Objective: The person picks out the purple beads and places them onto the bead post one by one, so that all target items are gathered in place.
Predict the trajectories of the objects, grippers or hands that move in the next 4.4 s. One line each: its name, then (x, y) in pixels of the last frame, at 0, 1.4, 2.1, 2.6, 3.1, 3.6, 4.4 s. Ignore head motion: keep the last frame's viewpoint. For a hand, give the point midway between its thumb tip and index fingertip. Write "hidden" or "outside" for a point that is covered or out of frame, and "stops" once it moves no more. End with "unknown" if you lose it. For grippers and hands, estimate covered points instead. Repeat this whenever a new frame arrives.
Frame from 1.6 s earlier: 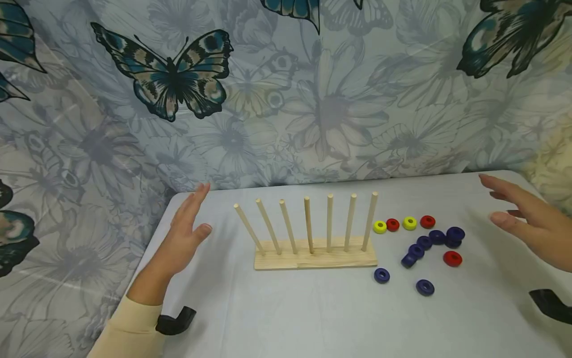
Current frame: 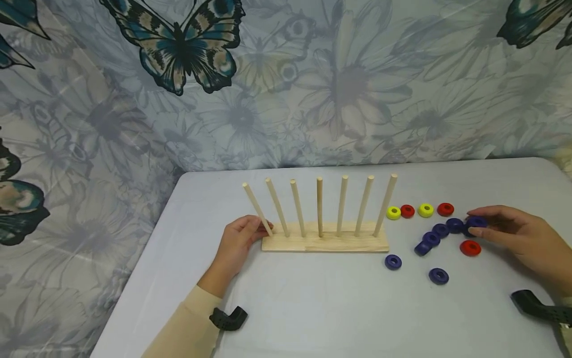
purple ring bead: (476, 223) (480, 207) (439, 198) (414, 184) (399, 180) (398, 178) (393, 176)
right hand: (477, 222) (484, 205) (444, 198) (420, 187) (405, 186) (404, 183) (399, 181)

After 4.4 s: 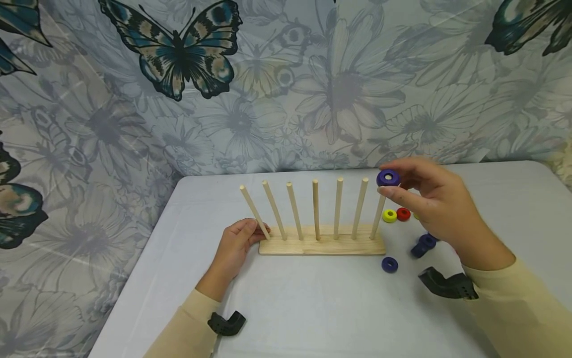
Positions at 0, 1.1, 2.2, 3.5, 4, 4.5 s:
purple ring bead: (388, 179) (372, 236) stops
right hand: (393, 183) (416, 170) (463, 169) (504, 195) (489, 207) (471, 223)

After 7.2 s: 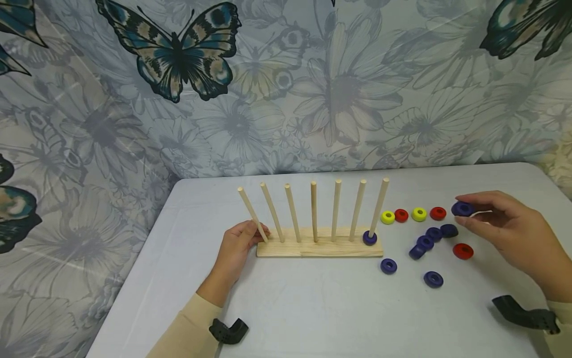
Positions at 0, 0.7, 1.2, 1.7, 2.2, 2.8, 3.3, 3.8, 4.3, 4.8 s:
purple ring bead: (463, 209) (453, 212) (447, 218) (439, 201) (413, 189) (389, 182) (389, 180) (385, 182) (372, 235) (372, 235)
right hand: (468, 209) (459, 215) (450, 216) (451, 205) (424, 194) (399, 188) (398, 187) (394, 188) (396, 191) (406, 185)

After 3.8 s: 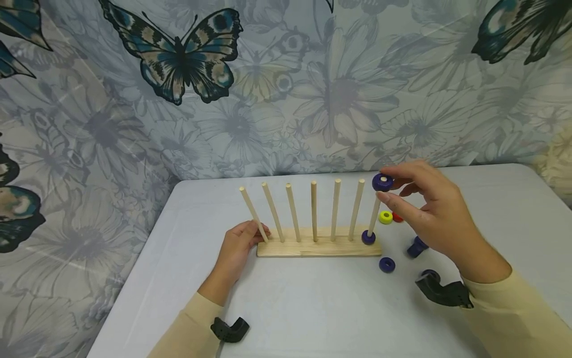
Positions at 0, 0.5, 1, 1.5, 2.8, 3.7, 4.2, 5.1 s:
purple ring bead: (382, 182) (370, 232) stops
right hand: (391, 188) (393, 190) (403, 184) (432, 174) (483, 183) (469, 195) (459, 208) (451, 222)

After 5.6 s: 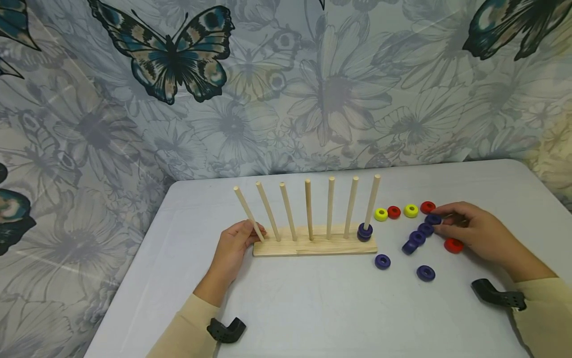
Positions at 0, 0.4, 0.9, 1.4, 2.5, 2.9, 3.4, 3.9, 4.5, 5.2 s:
purple ring bead: (433, 220) (434, 220) (435, 219) (436, 216) (432, 210) (429, 208) (426, 209) (421, 211) (409, 206) (388, 183)
right hand: (442, 222) (441, 222) (441, 221) (443, 219) (441, 214) (438, 212) (436, 215) (424, 215) (418, 211) (398, 187)

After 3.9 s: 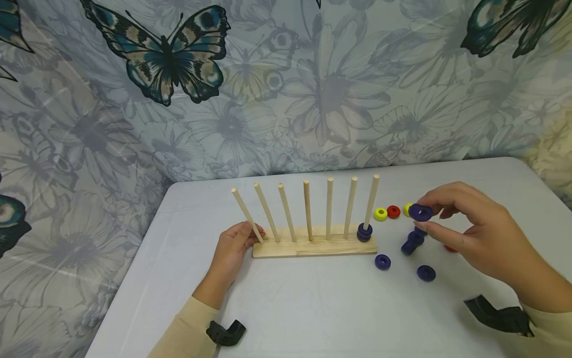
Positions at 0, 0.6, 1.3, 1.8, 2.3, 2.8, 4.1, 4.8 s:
purple ring bead: (421, 212) (408, 208) (387, 184) (378, 179) (378, 176) (376, 179) (364, 226) (364, 226)
right hand: (424, 216) (417, 212) (397, 189) (386, 182) (387, 181) (386, 184) (429, 168) (447, 185)

